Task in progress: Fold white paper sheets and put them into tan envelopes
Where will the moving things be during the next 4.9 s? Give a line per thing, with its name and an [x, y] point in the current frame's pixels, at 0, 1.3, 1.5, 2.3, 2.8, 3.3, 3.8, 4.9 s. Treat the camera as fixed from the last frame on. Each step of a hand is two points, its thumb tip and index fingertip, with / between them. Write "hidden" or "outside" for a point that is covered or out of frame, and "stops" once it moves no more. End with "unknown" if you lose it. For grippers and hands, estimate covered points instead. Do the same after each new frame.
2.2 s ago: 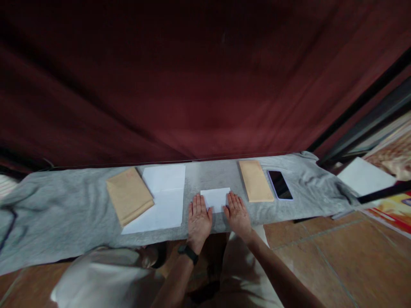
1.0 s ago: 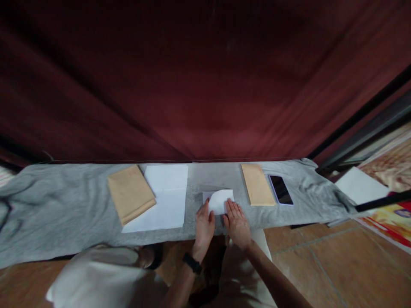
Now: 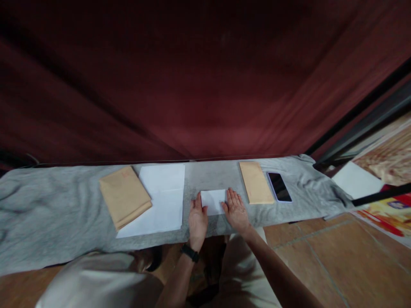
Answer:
left hand: [204, 207]/[199, 194] [209, 206]/[202, 195] [203, 204]/[194, 191] [223, 216]/[223, 203] [219, 218]/[218, 204] [212, 219]/[206, 204] [222, 214]/[222, 204] [225, 215]/[223, 203]
right hand: [223, 204]/[227, 191] [234, 204]/[227, 200] [231, 206]/[228, 207] [231, 205]/[229, 206] [222, 207]/[221, 196] [229, 206]/[228, 194] [234, 206]/[227, 199] [229, 200]/[227, 202]

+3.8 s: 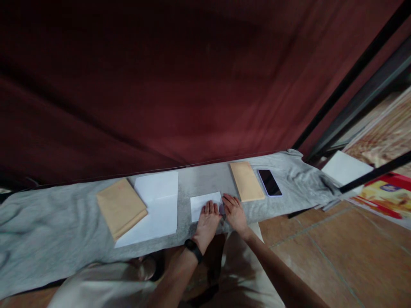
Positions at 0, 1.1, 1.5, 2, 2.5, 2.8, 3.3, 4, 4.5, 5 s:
folded white paper sheet: [207, 206] [206, 205] [203, 198] [206, 204] [209, 206] [210, 206] [210, 206] [210, 206] [213, 204] [214, 205]
left hand: [216, 215]/[216, 205] [218, 215]/[216, 204] [201, 197]/[205, 201] [197, 206]/[195, 208] [196, 210]/[198, 212] [195, 205]/[196, 207] [195, 198]/[195, 201] [200, 211]/[199, 213] [200, 213]/[200, 218] [201, 214]/[203, 215]
right hand: [227, 206]/[220, 199] [220, 200]/[219, 202] [220, 199]/[218, 196] [219, 206]/[219, 210] [216, 210]/[212, 200] [211, 214]/[207, 203] [213, 215]/[212, 203] [220, 218]/[222, 204] [225, 202]/[230, 191] unknown

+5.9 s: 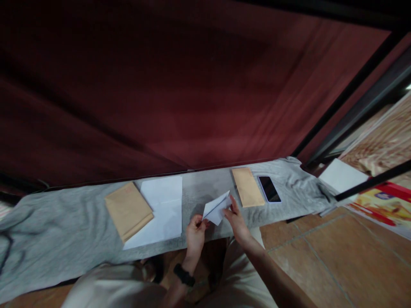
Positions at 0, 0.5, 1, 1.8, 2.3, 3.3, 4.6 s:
left hand: [206, 219]/[205, 223] [208, 218]/[203, 222] [210, 218]/[206, 214] [210, 217]/[207, 223] [206, 213]/[208, 217] [206, 213]/[201, 214] [215, 214]/[210, 202]
right hand: [224, 209]/[228, 195] [229, 205]/[234, 196] [223, 211]/[220, 210] [223, 209]/[222, 211] [221, 215]/[221, 217] [223, 211]/[222, 210] [218, 214]/[217, 203]

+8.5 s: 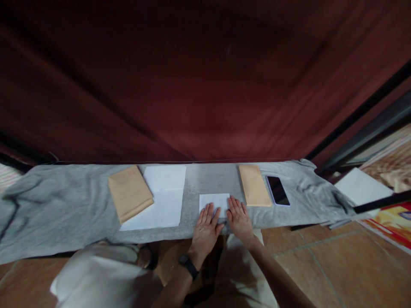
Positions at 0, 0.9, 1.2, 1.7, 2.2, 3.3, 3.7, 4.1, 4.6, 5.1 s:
left hand: [221, 225]/[220, 209] [213, 230]/[212, 214] [213, 231]/[213, 214] [213, 231]/[213, 214] [213, 231]/[213, 214] [211, 225]/[211, 211] [214, 211]/[210, 198] [207, 212]/[203, 200] unknown
right hand: [229, 212]/[228, 199] [226, 205]/[222, 196] [224, 201]/[219, 194] [226, 211]/[219, 204] [227, 213]/[217, 205] [214, 214]/[211, 204] [219, 212]/[219, 200] [229, 212]/[230, 199] [230, 210]/[231, 199] [233, 204]/[230, 201]

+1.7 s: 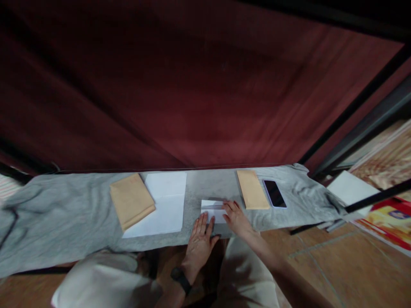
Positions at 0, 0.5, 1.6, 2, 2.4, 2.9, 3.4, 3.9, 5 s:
left hand: [214, 235]/[214, 218] [214, 235]/[214, 218] [213, 229]/[212, 215] [215, 215]/[210, 203] [208, 217]/[204, 205] unknown
right hand: [227, 214]/[220, 208] [228, 217]/[218, 209] [216, 218]/[211, 208] [220, 216]/[220, 204] [229, 216]/[230, 203] [231, 214]/[231, 203] [233, 207]/[230, 204] [232, 205]/[230, 209] [227, 212]/[223, 201]

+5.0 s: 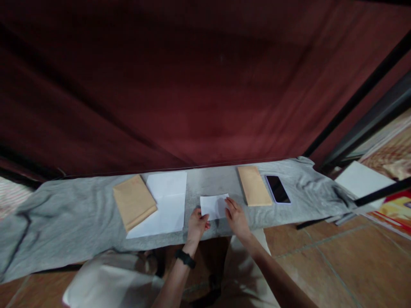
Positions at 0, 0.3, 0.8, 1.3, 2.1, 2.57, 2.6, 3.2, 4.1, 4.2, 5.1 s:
folded white paper sheet: [215, 207] [214, 208] [215, 207] [215, 208] [215, 204] [223, 203] [221, 203] [216, 209] stops
left hand: [211, 212]/[206, 213] [205, 213]/[201, 210] [217, 211]/[212, 199] [214, 211]/[207, 200] [216, 209]/[212, 199] [210, 203]/[212, 203] [208, 204]/[211, 204] [201, 205]/[200, 197] [211, 216]/[205, 204] [210, 217]/[203, 205] [140, 215]/[136, 209]
right hand: [228, 210]/[224, 199] [222, 213]/[220, 202] [224, 213]/[224, 200] [231, 208]/[229, 199] [230, 202]/[230, 204] [215, 221]/[209, 213] [216, 221]/[209, 213] [216, 214]/[215, 203] [226, 214]/[226, 201] stops

